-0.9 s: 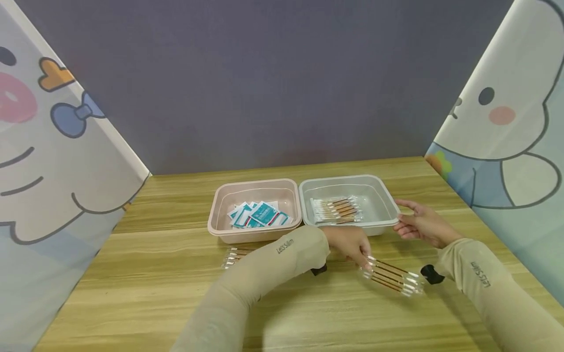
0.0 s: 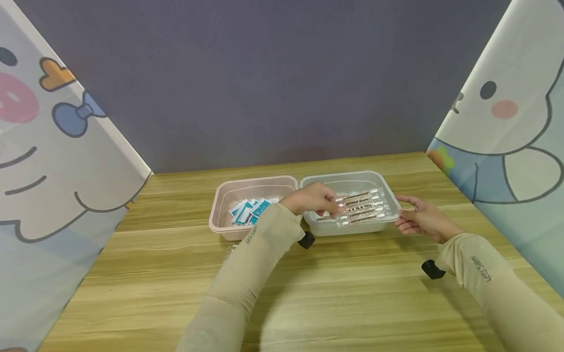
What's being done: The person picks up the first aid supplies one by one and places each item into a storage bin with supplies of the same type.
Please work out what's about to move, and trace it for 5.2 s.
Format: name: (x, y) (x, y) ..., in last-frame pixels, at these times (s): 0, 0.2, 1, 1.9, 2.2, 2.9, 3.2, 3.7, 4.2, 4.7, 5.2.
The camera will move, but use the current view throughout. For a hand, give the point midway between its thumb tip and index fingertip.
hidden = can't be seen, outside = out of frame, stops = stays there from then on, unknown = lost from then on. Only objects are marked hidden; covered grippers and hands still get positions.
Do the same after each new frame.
clear pack of brown cotton swabs: (360, 207) (352, 190) (336, 174) (340, 179) (342, 181) (342, 203) stops
left hand: (340, 214) (331, 202) (326, 181) (334, 185) (336, 187) (337, 184) (334, 182) (301, 203) (268, 228) (246, 254) (238, 262)

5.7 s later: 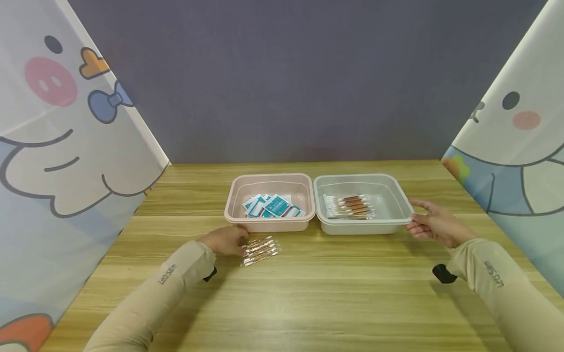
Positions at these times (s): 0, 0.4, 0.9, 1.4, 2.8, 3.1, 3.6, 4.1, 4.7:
clear pack of brown cotton swabs: (260, 250) (261, 252) (262, 256) (279, 258) (307, 202) (319, 192) (333, 178) (348, 177) hidden
left hand: (244, 254) (240, 262) (240, 264) (256, 261) (294, 205) (303, 195) (316, 180) (334, 178) unknown

